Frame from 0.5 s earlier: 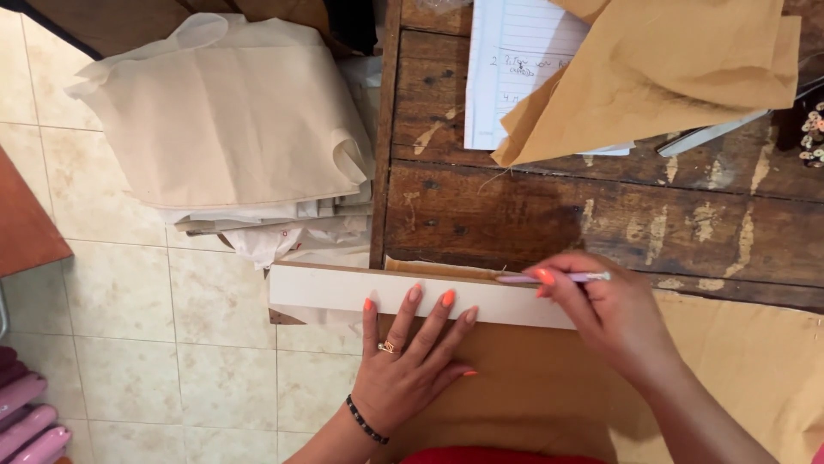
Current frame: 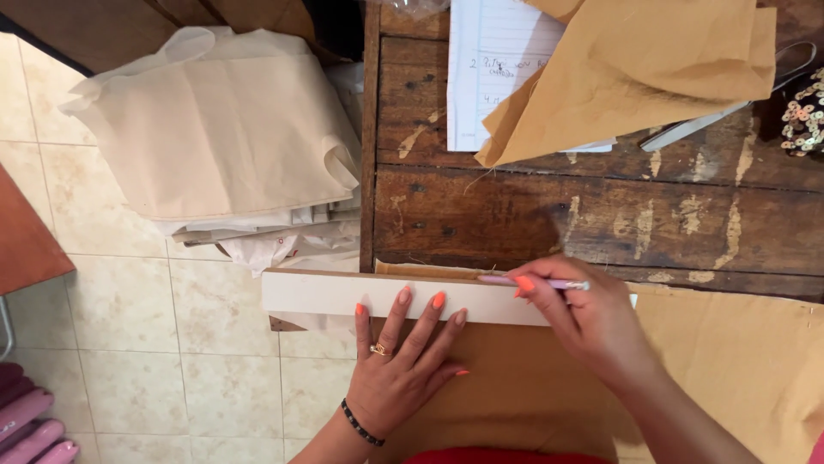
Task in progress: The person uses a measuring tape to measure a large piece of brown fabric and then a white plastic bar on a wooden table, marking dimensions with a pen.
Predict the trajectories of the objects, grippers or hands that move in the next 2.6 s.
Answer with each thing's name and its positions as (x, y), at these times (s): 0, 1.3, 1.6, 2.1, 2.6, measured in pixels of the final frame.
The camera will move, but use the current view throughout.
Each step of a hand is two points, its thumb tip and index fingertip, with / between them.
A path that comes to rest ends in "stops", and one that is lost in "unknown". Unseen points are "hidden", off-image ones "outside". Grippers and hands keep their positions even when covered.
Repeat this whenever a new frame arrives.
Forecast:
white plastic ruler bar: (448, 300) (451, 305) (455, 296) (289, 388) (391, 423)
light purple pen: (534, 282) (654, 352) (655, 400) (637, 366) (757, 374)
left hand: (473, 365)/(464, 313) (466, 362)/(460, 319) (432, 306)/(454, 270) outside/(277, 436) (413, 443)/(366, 416)
right hand: (530, 281)/(517, 282) (667, 348)/(643, 356) (625, 395)/(629, 381) (600, 388)/(623, 353) (726, 383)/(745, 354)

